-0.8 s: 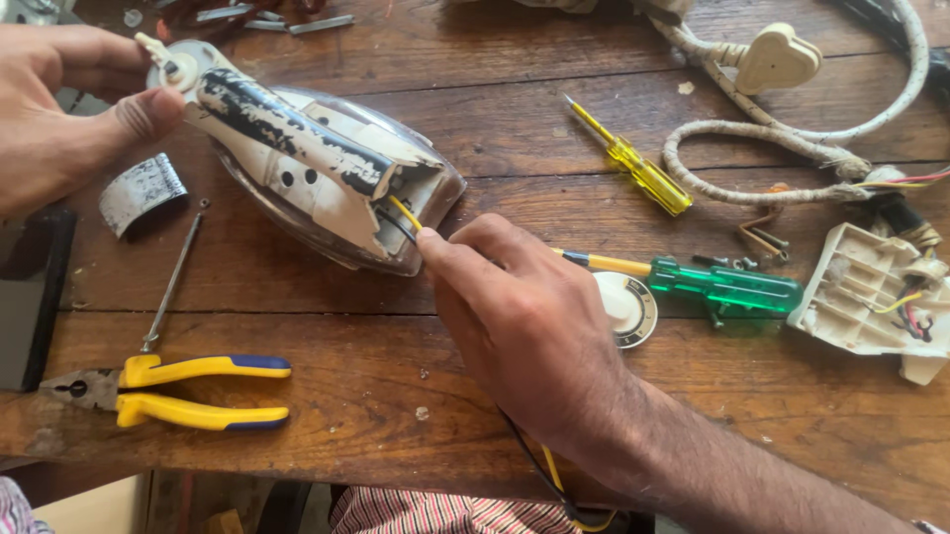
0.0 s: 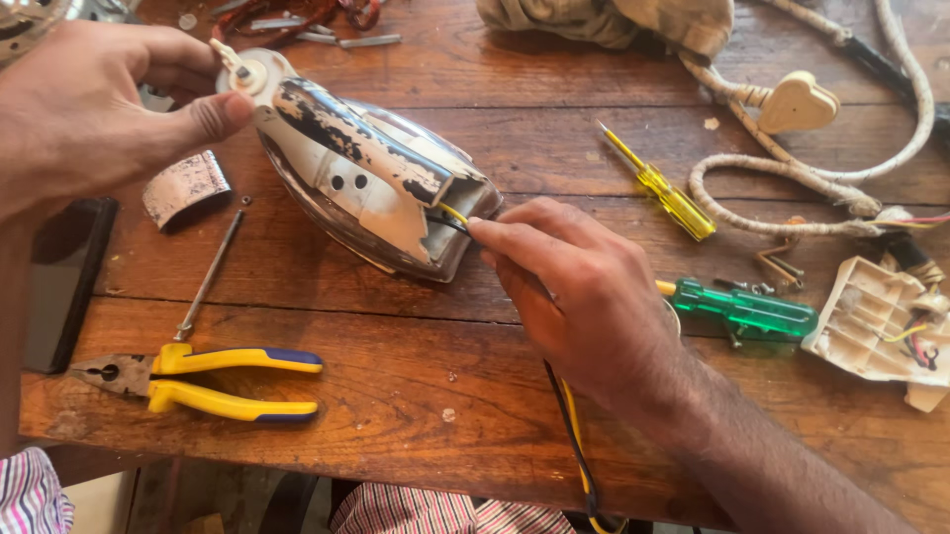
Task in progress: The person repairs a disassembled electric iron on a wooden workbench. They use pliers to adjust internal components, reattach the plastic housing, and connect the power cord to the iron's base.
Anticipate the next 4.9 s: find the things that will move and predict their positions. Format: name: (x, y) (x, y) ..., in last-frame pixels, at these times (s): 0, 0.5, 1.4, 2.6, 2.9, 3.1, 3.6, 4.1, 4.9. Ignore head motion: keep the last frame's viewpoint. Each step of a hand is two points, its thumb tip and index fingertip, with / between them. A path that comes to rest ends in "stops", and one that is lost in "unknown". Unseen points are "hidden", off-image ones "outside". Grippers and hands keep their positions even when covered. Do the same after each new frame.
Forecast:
white electric iron with chipped handle: (364, 171) (380, 174) stops
left hand: (246, 124)/(217, 82) (272, 120)/(243, 85) (280, 106)/(257, 56) (352, 119)/(283, 14) (355, 119)/(259, 13) (356, 125)/(263, 52) (352, 119)/(274, 48) (347, 119)/(279, 46) (352, 120)/(266, 16)
right hand: (490, 259)/(474, 224) (504, 264)/(485, 227) (498, 272)/(481, 232) stops

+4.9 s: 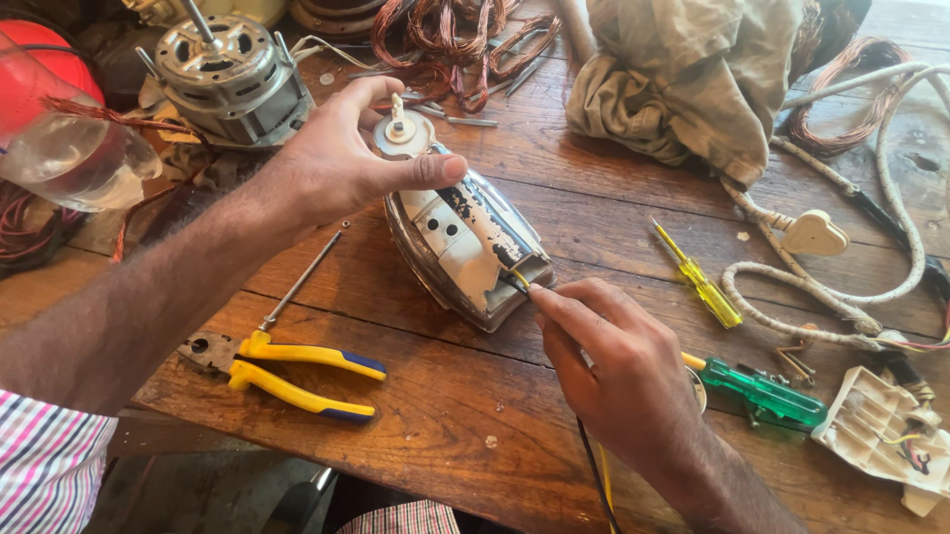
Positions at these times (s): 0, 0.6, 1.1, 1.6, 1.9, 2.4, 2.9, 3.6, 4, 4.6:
left hand: (449, 178)/(387, 86) (456, 174)/(376, 89) (453, 168)/(371, 104) (457, 169)/(382, 131) (448, 167)/(377, 118) (383, 128)/(398, 119) (398, 111)/(386, 114) (458, 148)/(394, 94) (458, 149)/(401, 88) (444, 156)/(409, 97)

